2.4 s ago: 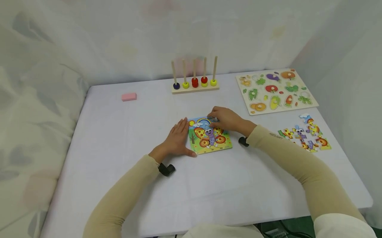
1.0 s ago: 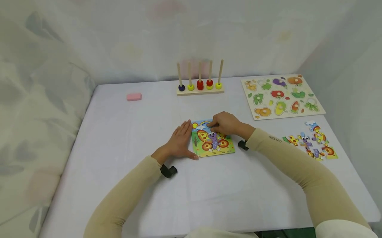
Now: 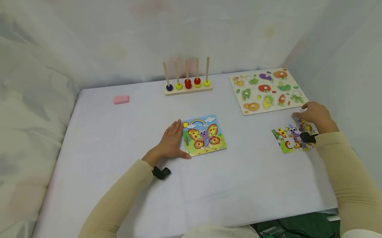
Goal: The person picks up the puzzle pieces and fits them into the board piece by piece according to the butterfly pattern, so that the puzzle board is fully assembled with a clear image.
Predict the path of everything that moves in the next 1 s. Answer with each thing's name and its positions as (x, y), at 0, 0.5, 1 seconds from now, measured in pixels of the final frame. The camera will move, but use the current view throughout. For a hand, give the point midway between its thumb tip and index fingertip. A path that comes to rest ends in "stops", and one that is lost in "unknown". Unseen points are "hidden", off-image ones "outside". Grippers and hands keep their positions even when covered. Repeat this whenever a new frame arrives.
cloud corner puzzle piece: (300, 118) (298, 116) (277, 107)
right hand: (295, 113) (296, 116) (273, 102)

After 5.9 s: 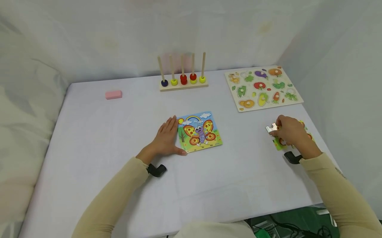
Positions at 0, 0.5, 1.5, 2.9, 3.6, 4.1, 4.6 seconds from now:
tree and wing puzzle piece: (273, 129) (252, 125) (188, 132) stops
right hand: (271, 131) (246, 123) (184, 135) (184, 134) stops

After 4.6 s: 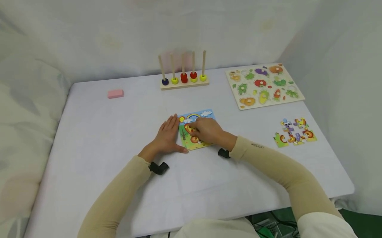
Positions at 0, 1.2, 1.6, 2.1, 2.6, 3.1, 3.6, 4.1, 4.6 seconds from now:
butterfly face puzzle piece: (288, 125) (288, 125) (285, 123) (285, 124) (286, 124) (287, 124) (267, 118) (208, 124) (201, 126)
right hand: (184, 131) (286, 125) (285, 128) (284, 127) (282, 126) (285, 125) (264, 116) (207, 123) (195, 125)

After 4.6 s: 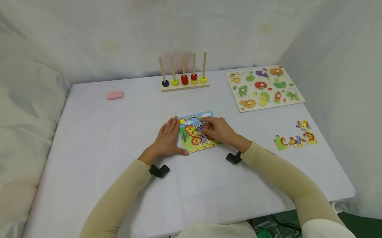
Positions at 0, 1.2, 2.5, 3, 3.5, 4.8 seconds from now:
yellow spotted wing puzzle piece: (304, 125) (304, 125) (304, 125) (304, 125) hidden (237, 122)
right hand: (196, 127) (195, 130) (194, 130) (206, 123) unknown

